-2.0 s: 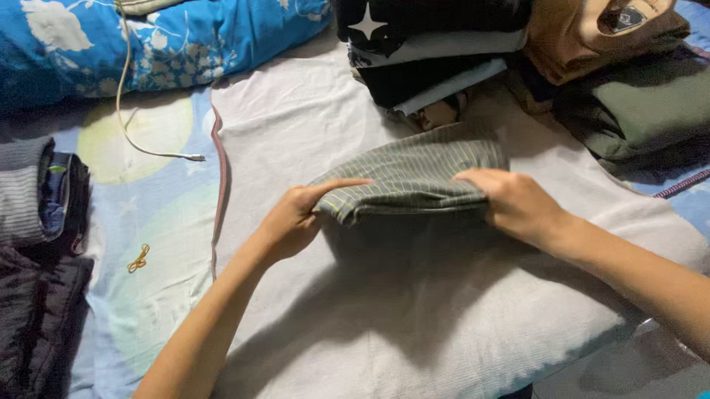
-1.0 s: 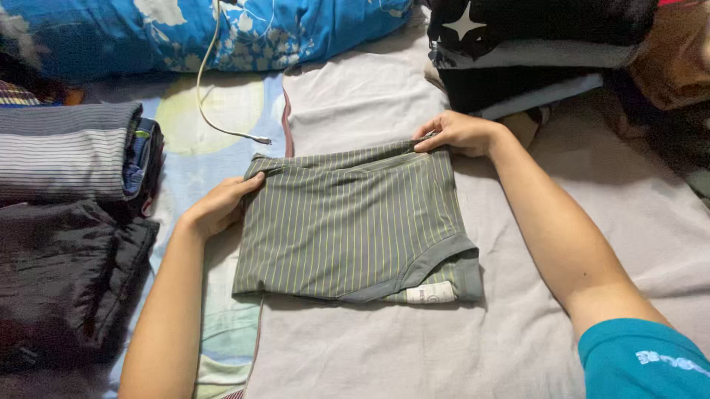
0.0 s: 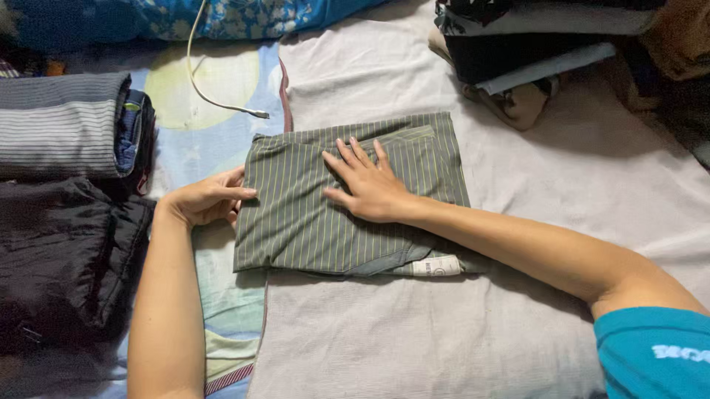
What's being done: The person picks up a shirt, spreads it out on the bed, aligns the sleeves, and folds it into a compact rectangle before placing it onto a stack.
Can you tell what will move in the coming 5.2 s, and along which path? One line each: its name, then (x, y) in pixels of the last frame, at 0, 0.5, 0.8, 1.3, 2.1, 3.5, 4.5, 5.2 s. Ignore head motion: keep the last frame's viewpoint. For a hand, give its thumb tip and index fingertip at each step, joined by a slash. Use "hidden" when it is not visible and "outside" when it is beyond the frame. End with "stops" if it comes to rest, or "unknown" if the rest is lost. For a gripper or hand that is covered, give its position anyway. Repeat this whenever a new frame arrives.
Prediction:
gray-green striped shirt: (353, 199) (350, 207) (383, 206) (393, 206) (382, 205) (389, 208) (386, 204) (328, 207)
left hand: (252, 195)/(265, 173) (263, 183)/(280, 142) (333, 201)/(341, 136) (419, 288)/(421, 245) (416, 275)/(422, 256) (362, 142)/(336, 126) (349, 126)/(353, 111) (302, 133)/(289, 151)
right hand: (323, 189)/(324, 148) (336, 171)/(332, 152) (360, 154)/(317, 164) (387, 143)/(364, 159) (393, 129)/(385, 131) (404, 134)/(407, 133) (399, 137)/(402, 135) (382, 205)/(394, 206)

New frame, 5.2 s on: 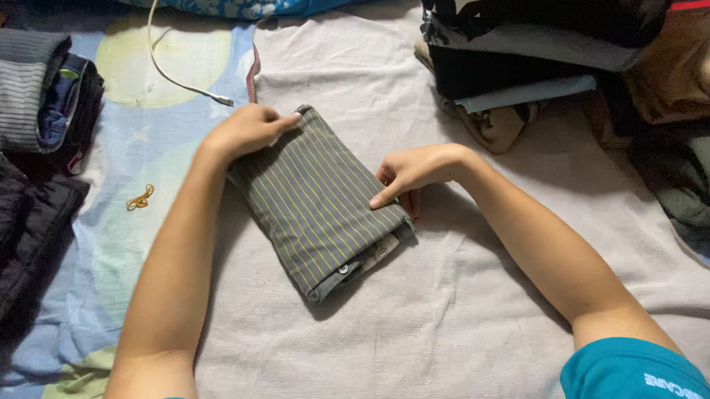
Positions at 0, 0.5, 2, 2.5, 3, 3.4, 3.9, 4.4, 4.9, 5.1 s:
gray-green striped shirt: (318, 203) (319, 149) (233, 211) (27, 173) (19, 195) outside stops
left hand: (295, 121)/(279, 138) (263, 99)/(270, 111) (102, 214)/(99, 146) outside unknown
right hand: (371, 206)/(382, 207) (394, 121)/(394, 126) (303, 198)/(295, 188) (64, 185)/(89, 172) (92, 192)/(100, 184) (110, 160)/(113, 163) (315, 122)/(307, 137) (360, 108)/(316, 108) (325, 192)/(278, 191) (353, 150)/(309, 155)

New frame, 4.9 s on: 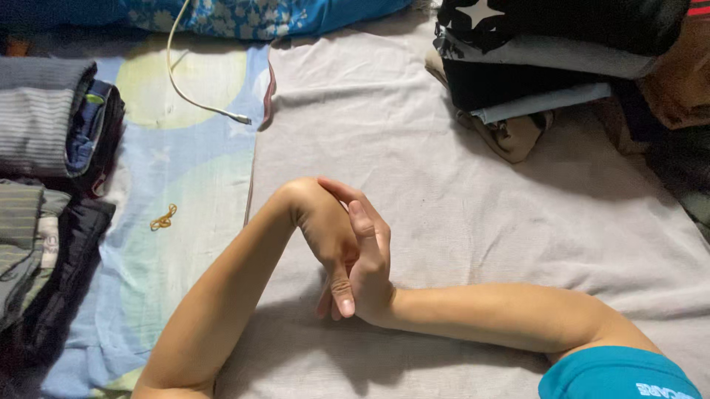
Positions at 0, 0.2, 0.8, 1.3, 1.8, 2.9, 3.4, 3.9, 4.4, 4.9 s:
left hand: (368, 276)/(348, 284) (357, 292)/(355, 275) (413, 219)/(361, 181) (449, 232)/(423, 193) (351, 220)/(342, 179) (296, 255)/(284, 222) (385, 286)/(412, 297) (287, 277)/(270, 246) (310, 197)/(306, 166) (408, 191)/(368, 144)
right hand: (353, 242)/(297, 237) (376, 187)/(327, 192) (311, 236)/(261, 187) (334, 247)/(281, 217) (340, 146)/(343, 123) (322, 269)/(301, 195) (327, 263)/(272, 211) (302, 291)/(270, 231) (299, 259)/(273, 204) (335, 145)/(296, 117)

